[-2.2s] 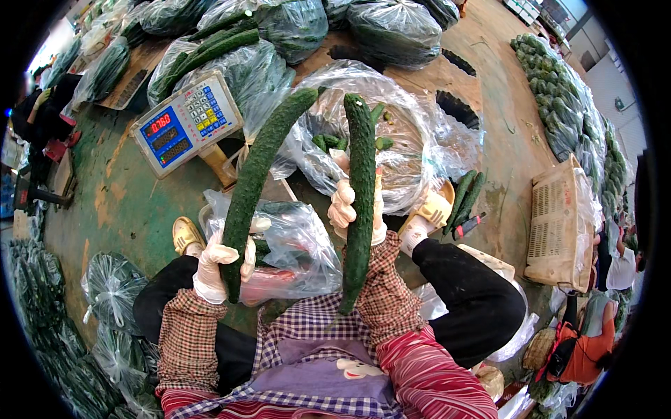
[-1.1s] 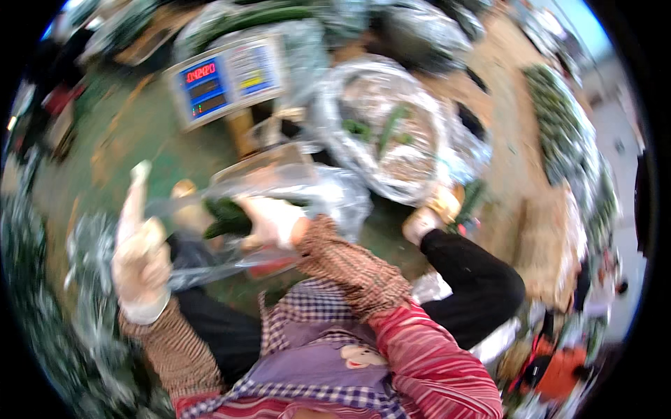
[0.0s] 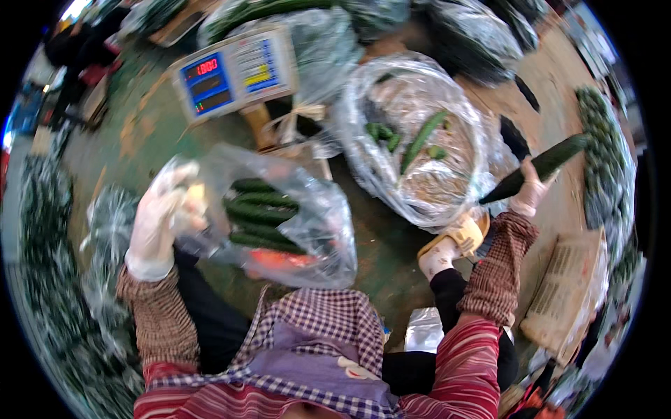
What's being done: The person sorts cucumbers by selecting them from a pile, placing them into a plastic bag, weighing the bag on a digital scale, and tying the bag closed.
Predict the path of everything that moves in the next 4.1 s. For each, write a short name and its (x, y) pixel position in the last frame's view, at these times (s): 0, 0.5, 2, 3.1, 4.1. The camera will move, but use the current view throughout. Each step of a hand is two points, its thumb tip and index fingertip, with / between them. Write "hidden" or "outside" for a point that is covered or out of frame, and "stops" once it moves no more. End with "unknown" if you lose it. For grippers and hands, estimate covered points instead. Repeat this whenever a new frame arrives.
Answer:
pair of dark cucumbers: (537, 169) (240, 212) hidden hidden hidden
small clear plastic bag: (270, 218) (241, 235) (296, 182) (280, 204) (246, 215)
large clear bag with cucumber scraps: (417, 141) (417, 141) (437, 124) (422, 133) (422, 133)
thick bent cucumber: hidden hidden (456, 132) (436, 111) (208, 277)
slender bent cucumber: hidden hidden (438, 111) (431, 114) (276, 311)
left hand: (180, 190)/(190, 172) (128, 236)/(143, 191) (221, 175)/(227, 152) (184, 192)/(194, 182) (220, 264)/(256, 186)
right hand: (525, 165)/(544, 159) (263, 244)/(251, 199) (386, 58)/(381, 54) (436, 116)/(435, 94) (306, 337)/(289, 297)

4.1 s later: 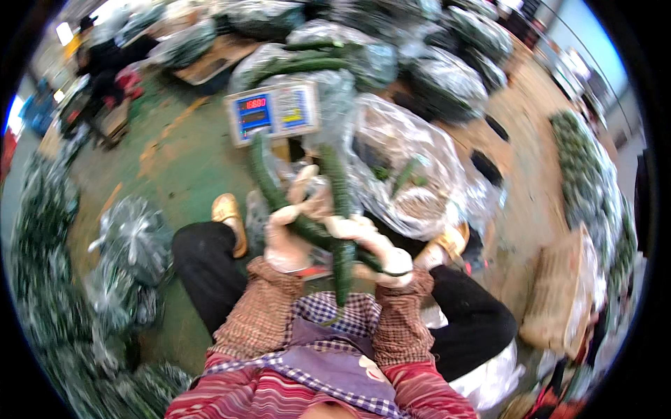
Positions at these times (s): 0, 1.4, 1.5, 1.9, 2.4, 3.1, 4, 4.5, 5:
large clear bag with cucumber scraps: (409, 170) (409, 170) (409, 170) (409, 170) (409, 170) (407, 168) (394, 145) (492, 134) hidden
thick bent cucumber: (288, 213) (272, 179) (289, 180) (336, 165) (350, 102) hidden hidden hidden hidden
slender bent cucumber: (342, 220) (326, 193) (332, 188) (355, 181) (351, 88) hidden hidden hidden hidden
left hand: (293, 210)/(313, 173) (329, 230)/(325, 176) (337, 229)/(331, 179) (350, 218)/(340, 183) (252, 167)/(256, 141) (247, 179)/(249, 156) (256, 170)/(262, 145) (227, 159)/(227, 144) (309, 120)/(306, 110)
right hand: (345, 276)/(341, 228) (350, 244)/(345, 221) (345, 245)/(344, 217) (340, 241)/(341, 219) (352, 90)/(344, 91) (440, 176)/(471, 176) (379, 172)/(379, 176) (557, 136)/(553, 141) unknown

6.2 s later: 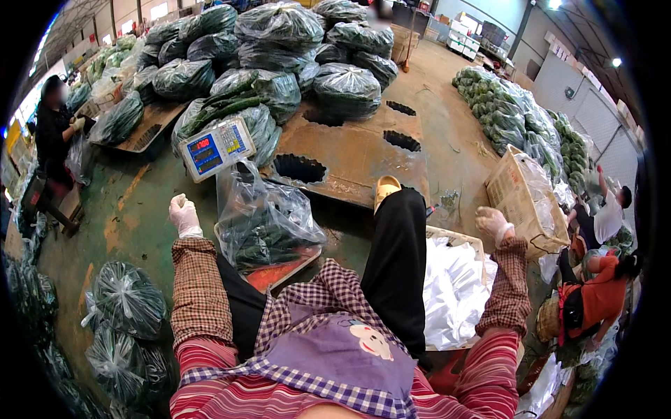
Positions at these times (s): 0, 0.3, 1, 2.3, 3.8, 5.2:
large knotted bag of cucumbers: (346, 90) (346, 90) (333, 94) (338, 99) (359, 131) (337, 127)
red and black utility knife: (431, 209) hidden hidden hidden (412, 207) (381, 133)
left hand: (186, 202)/(182, 194) (207, 166)/(203, 154) (225, 121)/(229, 107) (212, 190)/(215, 174) (290, 186)/(304, 169) (336, 137)/(337, 138)
right hand: (476, 219)/(473, 215) (423, 170)/(423, 165) (349, 96)/(349, 96) (357, 98)/(359, 100) (396, 224)/(418, 225) (380, 144)/(381, 136)

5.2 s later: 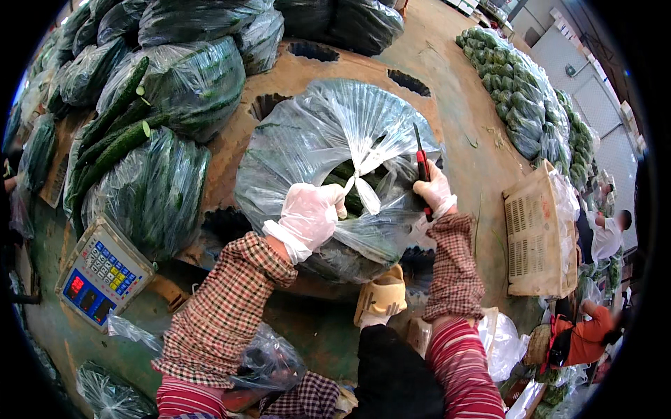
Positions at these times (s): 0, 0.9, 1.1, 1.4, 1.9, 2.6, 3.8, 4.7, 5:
large knotted bag of cucumbers: (335, 178) (350, 210) (351, 210) (343, 216) (362, 214) (391, 218) (378, 218) (361, 217) (356, 214)
red and black utility knife: (424, 173) (331, 240) (326, 236) (482, 239) (389, 253) (392, 184) (510, 231) (416, 187) (398, 205)
left hand: (332, 206)/(334, 209) (277, 217)/(274, 205) (279, 222)/(280, 202) (263, 227)/(262, 218) (365, 158)/(332, 177) (386, 131)/(381, 149) (330, 13)/(332, 32) (396, 239)/(400, 246) (388, 240)/(391, 247)
right hand: (415, 184)/(417, 161) (317, 246)/(316, 241) (311, 248)/(312, 244) (462, 241)/(466, 236) (375, 252)/(376, 258) (380, 177)/(381, 175) (504, 216)/(505, 215) (418, 184)/(415, 183) (405, 207)/(398, 201)

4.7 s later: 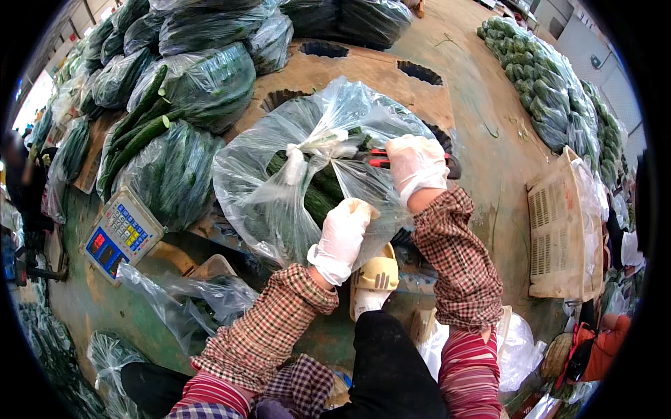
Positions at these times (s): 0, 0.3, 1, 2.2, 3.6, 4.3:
large knotted bag of cucumbers: (320, 176) (321, 175) (334, 188) (355, 192) (311, 171) (306, 181)
red and black utility knife: (398, 158) (379, 176) (410, 203) (402, 256) (288, 167) (314, 115)
left hand: (368, 205)/(376, 214) (363, 207)/(370, 216) (372, 290)/(371, 281) (357, 267)/(355, 269) (219, 103)/(218, 104) (243, 108)/(241, 107)
right hand: (399, 154)/(397, 154) (385, 177)/(380, 173) (407, 213)/(424, 200) (383, 262)/(379, 254) (268, 169)/(274, 180) (309, 110)/(308, 108)

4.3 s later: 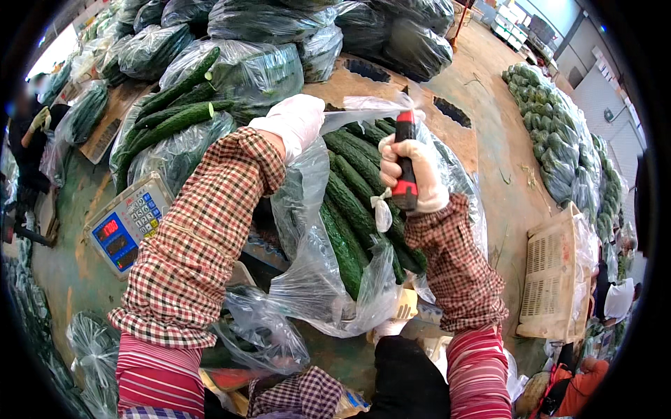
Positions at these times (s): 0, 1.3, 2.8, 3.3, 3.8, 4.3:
small clear plastic bag: (255, 333) (255, 333) (255, 333) (255, 333) (255, 333) (236, 352)
large knotted bag of cucumbers: (367, 209) (363, 216) (394, 212) (368, 214) stops
red and black utility knife: (405, 155) (489, 185) (463, 288) (448, 305) stops
left hand: (314, 119)/(310, 117) (249, 282)/(247, 275) (366, 73)/(366, 73) (286, 36)/(281, 14) (69, 289)/(57, 256) (210, 300)/(177, 268)
right hand: (394, 146)/(392, 143) (481, 190)/(481, 189) (456, 287)/(467, 283) (468, 249)/(469, 231) (466, 193)/(458, 198) (566, 377)/(560, 347)

